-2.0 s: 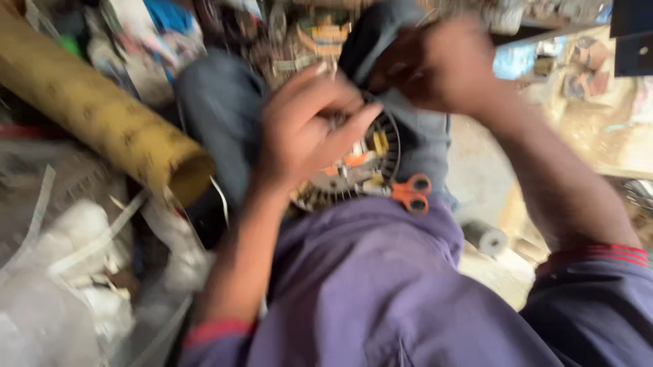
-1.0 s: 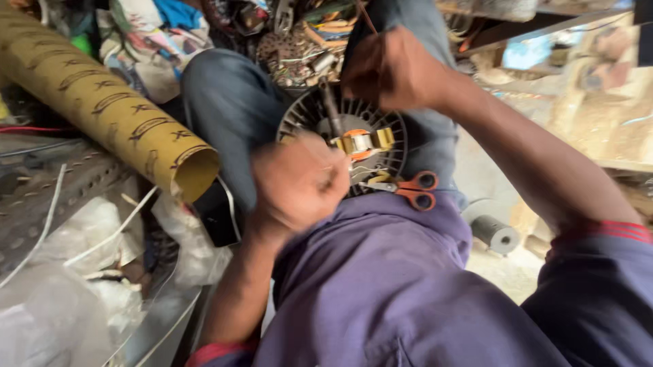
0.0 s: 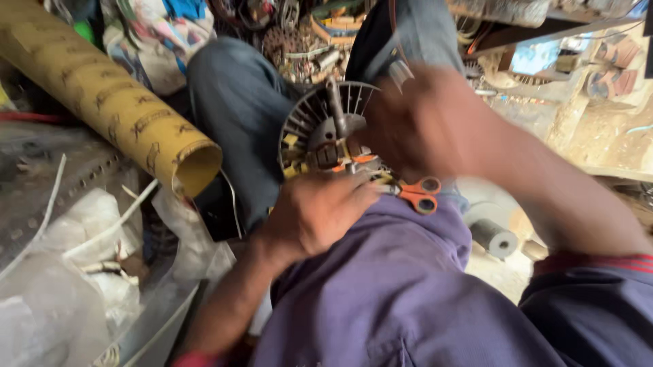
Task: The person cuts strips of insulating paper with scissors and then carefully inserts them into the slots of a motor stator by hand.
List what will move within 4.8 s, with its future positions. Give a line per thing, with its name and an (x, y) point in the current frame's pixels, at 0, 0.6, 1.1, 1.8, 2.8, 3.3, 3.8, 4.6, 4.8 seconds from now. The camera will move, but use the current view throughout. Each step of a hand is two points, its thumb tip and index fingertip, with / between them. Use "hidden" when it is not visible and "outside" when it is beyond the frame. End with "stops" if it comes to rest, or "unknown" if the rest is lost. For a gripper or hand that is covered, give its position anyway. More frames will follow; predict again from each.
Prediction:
thin copper wire: (393, 25) (382, 35) (365, 79) (378, 51) (363, 70) (366, 64) (368, 58) (372, 47) (375, 44)
left hand: (368, 177)/(366, 175) (367, 183)/(365, 178) (355, 153)/(348, 146) (363, 176)/(348, 183) (353, 133)/(349, 126) (356, 130)/(349, 119) (371, 128)/(363, 115) (354, 189)/(355, 180) (364, 136)/(351, 127)
right hand: (387, 152)/(380, 144) (367, 121)/(364, 116) (403, 212)/(387, 199) (374, 128)/(361, 127) (413, 212)/(395, 202) (394, 185)/(386, 177) (408, 154)/(393, 129) (385, 148)/(357, 135) (395, 98)/(397, 89)

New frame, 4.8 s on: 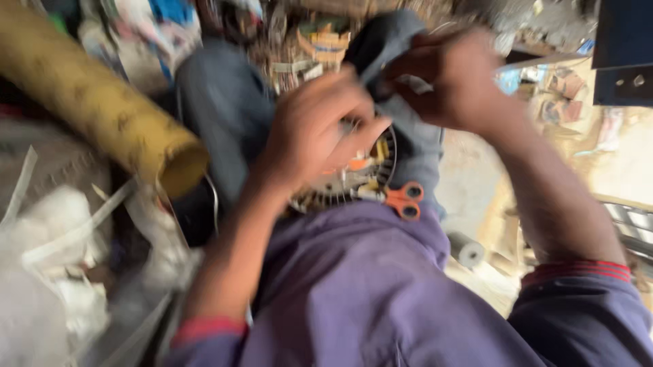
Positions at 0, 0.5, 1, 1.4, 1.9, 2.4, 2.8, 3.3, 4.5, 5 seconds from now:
motor stator with shaft: (347, 158) (351, 152) (363, 145) (354, 139) (350, 155) (341, 155) (348, 155) (355, 155) (347, 159) (349, 157)
thin copper wire: (382, 45) (388, 38) (394, 32) hidden hidden hidden hidden (393, 18) (379, 90) (394, 105)
left hand: (369, 133)/(357, 124) (360, 137)/(344, 136) (368, 156)/(358, 158) (370, 161)/(366, 154) (348, 143)/(354, 137) (365, 127)/(360, 120) (347, 173)/(341, 143) (337, 165)/(321, 120) (347, 173)/(312, 120) (346, 179)/(353, 167)
right hand: (398, 99)/(401, 90) (376, 92)/(376, 85) (377, 110)/(369, 100) (399, 177)/(383, 163) (395, 200)/(385, 189) (395, 184)/(387, 172) (369, 93)/(363, 88) (364, 87)/(363, 80) (391, 243)/(381, 219) (398, 224)/(387, 211)

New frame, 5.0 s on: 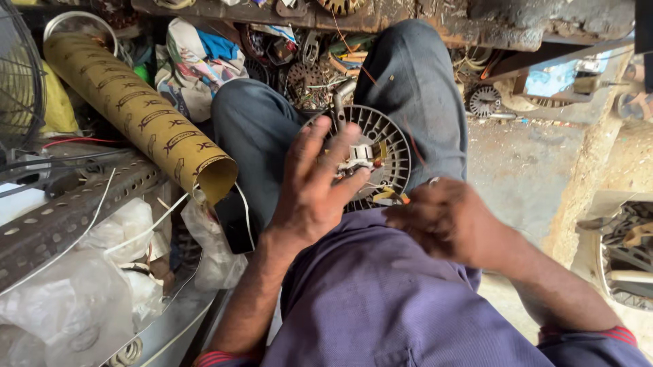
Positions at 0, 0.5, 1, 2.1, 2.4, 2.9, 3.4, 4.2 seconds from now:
motor stator with shaft: (352, 157) (349, 153) (371, 147) (357, 149) (358, 154) (356, 155) (342, 154) (363, 141)
thin copper wire: (393, 107) (381, 78) hidden hidden (374, 66) (370, 77) (366, 87) (398, 37)
left hand: (350, 178)/(356, 166) (364, 175)/(362, 166) (380, 156)/(379, 145) (355, 155)/(354, 145) (354, 159)/(354, 139) (361, 156)/(364, 145) (357, 137)/(358, 122) (372, 146)/(370, 123)
right hand: (402, 222)/(389, 208) (368, 129)/(366, 121) (390, 161)/(391, 149) (383, 144)/(369, 128) (386, 146)/(373, 143) (406, 190)/(401, 176) (407, 190)/(412, 183) (397, 107)/(399, 97)

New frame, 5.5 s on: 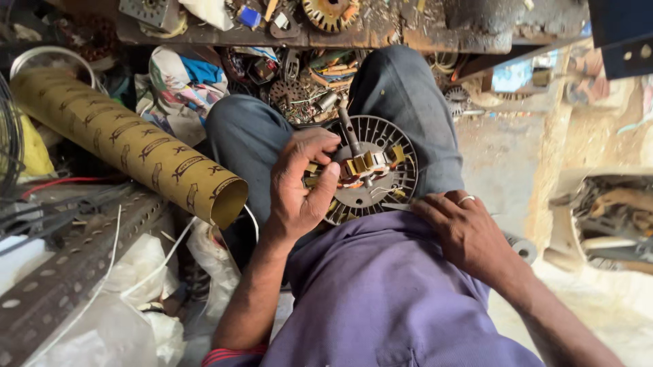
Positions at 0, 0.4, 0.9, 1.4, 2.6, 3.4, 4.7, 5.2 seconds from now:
motor stator with shaft: (357, 166) (360, 168) (359, 167) (355, 165) (342, 176) (347, 167) (361, 162) (351, 161)
orange-handled scissors: (408, 208) (403, 239) (375, 223) (379, 195) (384, 247) (355, 220) hidden (394, 200)
left hand: (332, 167)/(333, 143) (339, 166)/(352, 159) (341, 169)/(350, 163) (336, 171)/(348, 164) (320, 209)/(327, 194) (319, 202)/(324, 194) (362, 179)/(349, 152) (353, 168)/(351, 157)
right hand: (433, 231)/(413, 202) (411, 254)/(397, 208) (397, 246)/(360, 218) (388, 216)/(382, 184) (404, 262)/(377, 231) (374, 237)/(350, 224) (380, 168)/(387, 152) (376, 161)/(368, 150)

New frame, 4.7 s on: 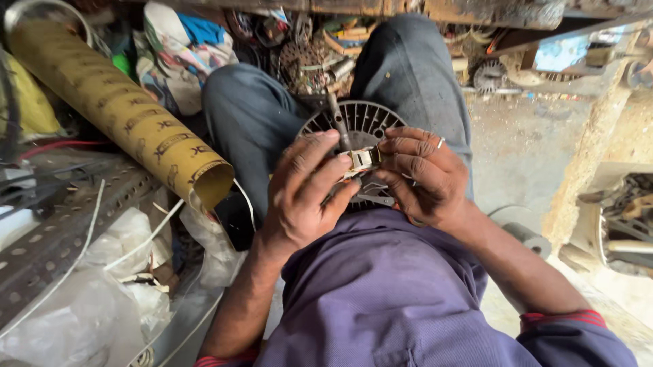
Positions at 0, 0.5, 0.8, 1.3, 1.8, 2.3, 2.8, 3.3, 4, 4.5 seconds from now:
motor stator with shaft: (354, 161) (344, 157) (345, 164) (338, 170) (334, 167) (336, 162) (342, 167) (341, 162) (330, 163) (334, 164)
thin copper wire: hidden hidden hidden (348, 126) hidden hidden hidden (382, 52) hidden hidden
left hand: (353, 180)/(339, 153) (344, 167)/(343, 155) (345, 171)/(344, 160) (337, 140)/(339, 131) (345, 133)/(344, 121) (352, 119)/(343, 110) (353, 141)/(347, 135) (348, 164)/(349, 143) (351, 121)/(346, 115) (356, 124)/(348, 120)
right hand: (376, 169)/(386, 154) (373, 159)/(365, 145) (372, 164)/(346, 147) (386, 196)/(377, 189) (361, 135)/(361, 120) (364, 102)/(372, 97) (366, 93)/(370, 87) (379, 106)/(376, 96) (384, 92)/(372, 78) (373, 100)/(371, 88)

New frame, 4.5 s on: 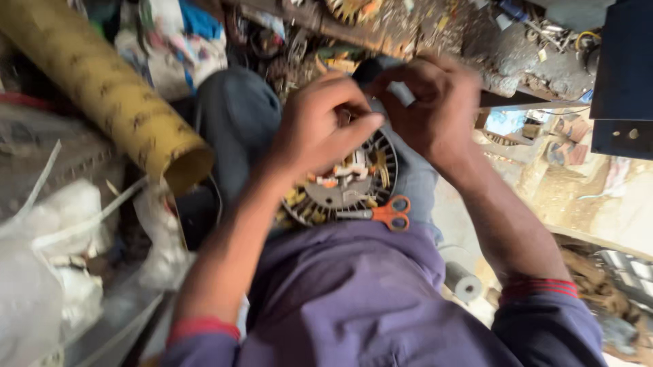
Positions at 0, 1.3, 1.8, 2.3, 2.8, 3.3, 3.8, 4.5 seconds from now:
left hand: (370, 133)/(361, 130) (356, 146)/(358, 123) (357, 145)/(359, 132) (359, 137)/(358, 130) (361, 132)/(356, 127) (350, 187)/(336, 133) (354, 182)/(345, 141) (345, 182)/(347, 167)
right hand: (378, 121)/(378, 110) (382, 204)/(374, 191) (378, 201)/(382, 194) (378, 199)/(380, 193) (365, 170)/(377, 162) (387, 119)/(403, 105) (377, 174)/(386, 158) (366, 175)/(358, 163)

